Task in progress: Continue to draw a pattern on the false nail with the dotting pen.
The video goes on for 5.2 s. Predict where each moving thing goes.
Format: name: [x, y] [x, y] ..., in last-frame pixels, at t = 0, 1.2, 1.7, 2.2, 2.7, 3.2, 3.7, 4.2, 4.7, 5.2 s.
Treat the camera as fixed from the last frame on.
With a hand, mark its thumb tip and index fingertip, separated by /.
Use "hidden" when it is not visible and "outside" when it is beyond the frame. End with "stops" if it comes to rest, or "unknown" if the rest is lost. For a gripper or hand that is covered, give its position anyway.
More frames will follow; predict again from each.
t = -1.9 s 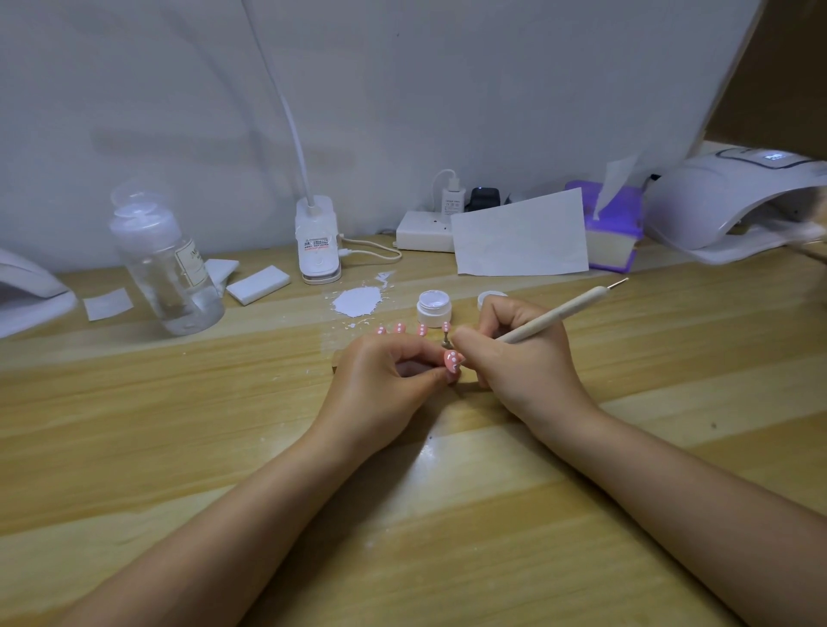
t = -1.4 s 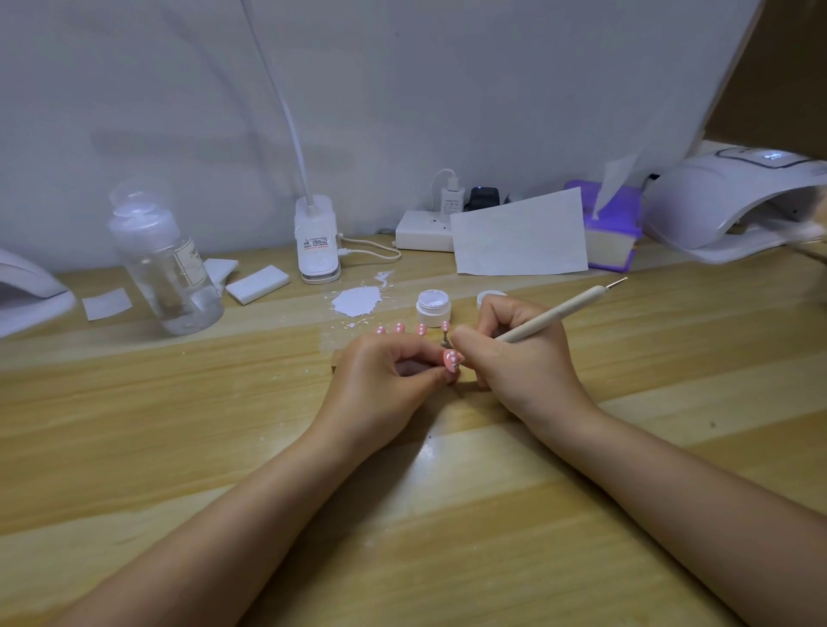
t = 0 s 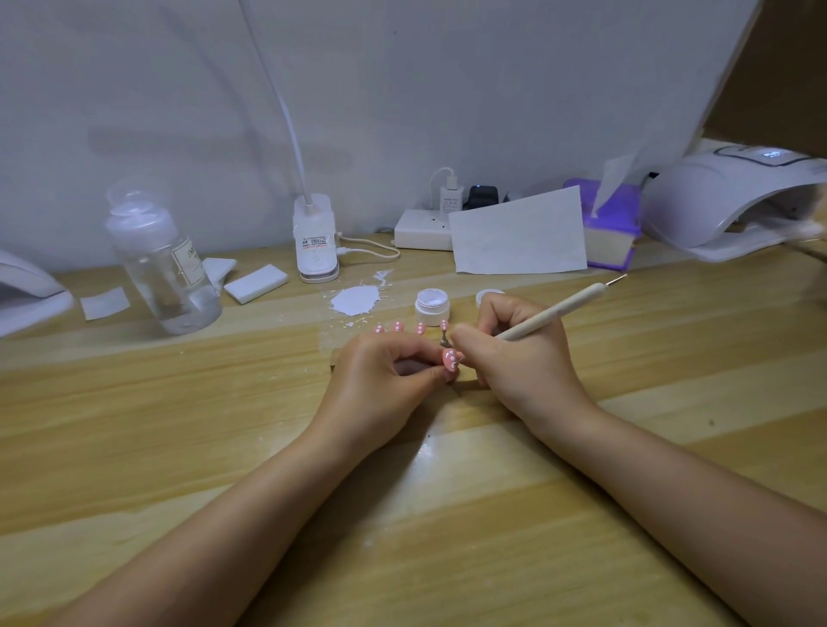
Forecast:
right hand: [452, 335]/[491, 353] [455, 333]/[492, 345] [455, 332]/[491, 345] [457, 319]/[492, 338] [454, 324]/[490, 341] [452, 321]/[490, 341] [454, 323]/[490, 339] stops

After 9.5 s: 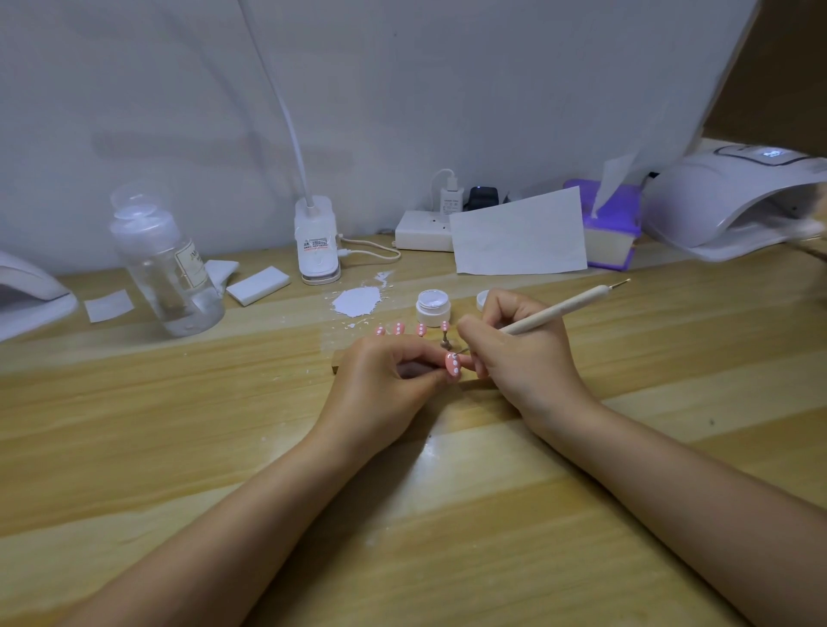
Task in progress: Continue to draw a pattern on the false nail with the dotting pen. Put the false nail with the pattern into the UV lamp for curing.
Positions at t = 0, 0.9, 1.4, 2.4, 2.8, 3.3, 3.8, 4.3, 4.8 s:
cream dotting pen: [545, 315] [545, 314] [576, 315] [483, 366] [471, 364] stops
pink false nail on metal holder: [454, 366] [452, 366] [457, 353] [354, 338] [353, 344] [357, 297] [523, 72] [819, 189] [812, 187]
wooden stand with pink false nails: [404, 368] [404, 368] [404, 368] [404, 368] [399, 358] [402, 327] [603, 117] outside [824, 216]
left hand: [453, 374]/[464, 373] [451, 376]/[461, 375] [457, 356]/[466, 344] [366, 349]/[360, 342] [375, 373]/[375, 320] [372, 331]/[364, 252] [511, 111]/[466, 24] [770, 197]/[801, 213] [717, 212]/[753, 223]
right hand: [453, 321]/[488, 341] [454, 322]/[489, 341] [483, 275]/[503, 316] [485, 328]/[451, 305] [472, 330]/[437, 321] [439, 353]/[443, 336] [622, 185]/[618, 159] [825, 237]/outside [793, 235]/[802, 256]

